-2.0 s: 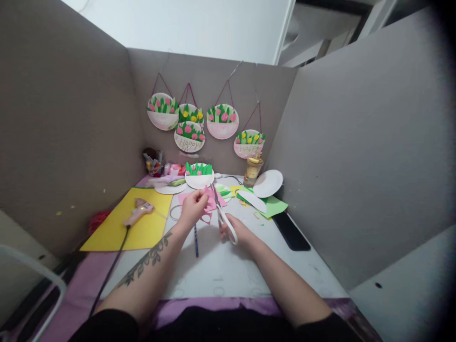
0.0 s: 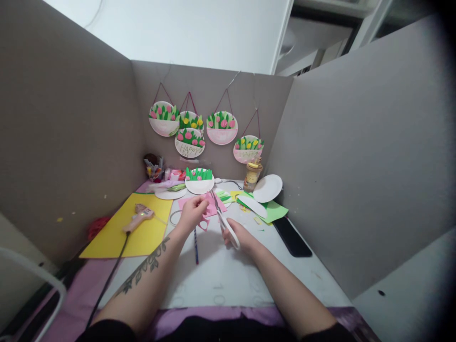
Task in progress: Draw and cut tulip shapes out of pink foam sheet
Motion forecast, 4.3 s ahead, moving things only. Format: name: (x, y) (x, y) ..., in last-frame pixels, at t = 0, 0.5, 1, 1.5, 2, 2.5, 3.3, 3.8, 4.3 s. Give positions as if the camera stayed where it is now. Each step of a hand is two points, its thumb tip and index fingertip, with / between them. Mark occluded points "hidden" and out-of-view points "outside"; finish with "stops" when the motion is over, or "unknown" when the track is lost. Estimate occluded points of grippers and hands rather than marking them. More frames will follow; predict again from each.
small pink foam piece with cut-out holes: (205, 215) (202, 217) (198, 216) (195, 217) (194, 217) (196, 212) (200, 201) stops
left hand: (209, 202)/(207, 206) (208, 202)/(207, 206) (207, 205)/(205, 208) (205, 206)/(204, 209) (203, 208)/(203, 210) (202, 201)/(200, 198) (210, 200)/(204, 207) stops
right hand: (224, 235)/(223, 231) (227, 236)/(227, 232) (230, 238)/(230, 234) (230, 239)/(230, 235) (232, 241)/(231, 236) (232, 237)/(232, 233) (219, 234)/(221, 232) stops

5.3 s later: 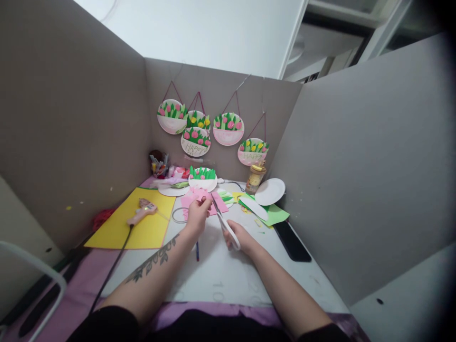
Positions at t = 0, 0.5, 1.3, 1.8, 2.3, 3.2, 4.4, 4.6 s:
small pink foam piece with cut-out holes: (203, 197) (204, 196) (208, 191) (210, 192) (210, 192) (216, 191) (222, 193) (223, 194)

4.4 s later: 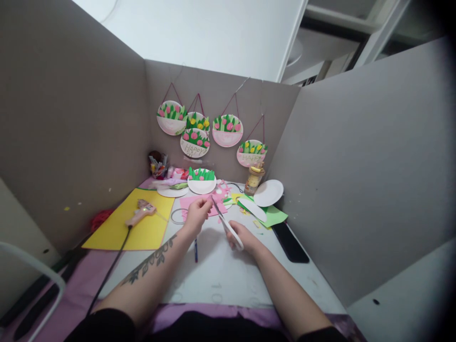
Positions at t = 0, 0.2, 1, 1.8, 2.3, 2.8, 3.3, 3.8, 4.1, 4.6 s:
white-handled scissors: (227, 224) (227, 224) (227, 223) (227, 224) (227, 224) (226, 224) (226, 224) (230, 217) (236, 213) (239, 212)
small pink foam piece with cut-out holes: (221, 195) (222, 196) (220, 206) (217, 209) (214, 210) (212, 210) (209, 211) (209, 219) (214, 220) (233, 225)
left hand: (213, 201)/(210, 208) (213, 201)/(210, 208) (213, 203)/(212, 208) (211, 202)/(210, 206) (211, 200)/(208, 200) (208, 201)/(207, 198) (206, 201)/(208, 198) (205, 201)/(205, 200) (208, 221)/(208, 223) (227, 222)/(226, 226)
right hand: (228, 237)/(229, 234) (229, 238)/(229, 234) (229, 238)/(229, 233) (231, 239)/(230, 234) (230, 239)/(230, 235) (230, 239)/(230, 235) (229, 239)/(230, 236) (229, 230)/(231, 230) (232, 219)/(234, 223) (231, 220)/(227, 217)

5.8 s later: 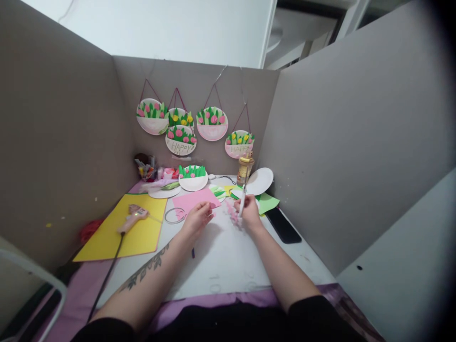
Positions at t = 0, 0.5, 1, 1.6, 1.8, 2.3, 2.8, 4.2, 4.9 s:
white-handled scissors: (243, 198) (223, 206) (229, 205) (226, 207) (227, 206) (219, 212) (213, 219) (213, 219) (217, 214)
pink foam tulip cutout: hidden (218, 214) (221, 213) (218, 214) (218, 213) (204, 200) (199, 198) (198, 196) (202, 196)
left hand: (212, 203)/(210, 205) (215, 215)/(213, 208) (214, 211)/(213, 207) (215, 212)/(216, 215) (218, 212)/(217, 215) (206, 198)/(204, 200) (201, 198)/(201, 200) (201, 198)/(199, 200) (203, 198)/(203, 195)
right hand: (236, 204)/(243, 201) (215, 217)/(224, 211) (219, 211)/(229, 209) (216, 215)/(226, 211) (218, 214)/(227, 210) (215, 219)/(216, 221) (212, 233)/(215, 229) (213, 233)/(216, 230) (215, 226)/(219, 225)

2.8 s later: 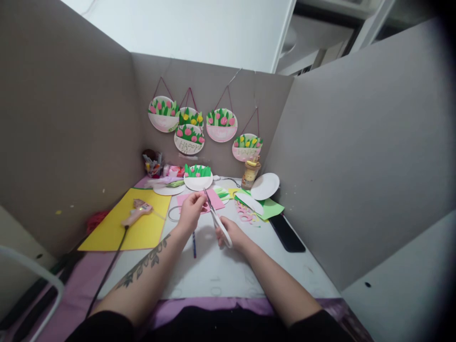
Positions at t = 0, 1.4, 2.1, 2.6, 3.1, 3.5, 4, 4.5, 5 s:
right hand: (215, 234)/(218, 230) (216, 234)/(219, 231) (219, 227)/(222, 226) (218, 223)/(222, 222) (217, 232)/(219, 227) (215, 234)/(219, 229) (214, 233)/(218, 230) (217, 235)/(220, 231) (221, 236)/(221, 231)

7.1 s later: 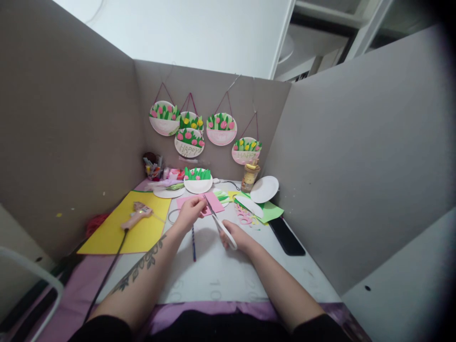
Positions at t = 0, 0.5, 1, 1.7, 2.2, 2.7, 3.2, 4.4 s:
white-handled scissors: (219, 222) (220, 223) (220, 223) (221, 223) (221, 223) (222, 222) (232, 214) (243, 216)
pink foam tulip cutout: (205, 201) (205, 201) (205, 201) (205, 201) (204, 201) (201, 200) (204, 204) (216, 210)
left hand: (207, 203)/(207, 207) (208, 202)/(205, 208) (208, 202)/(205, 208) (208, 202)/(205, 207) (206, 201)/(203, 206) (204, 200)/(201, 203) (207, 204)/(203, 203) (214, 210)/(214, 213)
right hand: (221, 238)/(222, 233) (222, 239)/(223, 234) (222, 239)/(224, 233) (223, 238)/(224, 233) (224, 239)/(225, 234) (223, 234)/(227, 231) (238, 219)/(241, 217) (221, 213)/(222, 209)

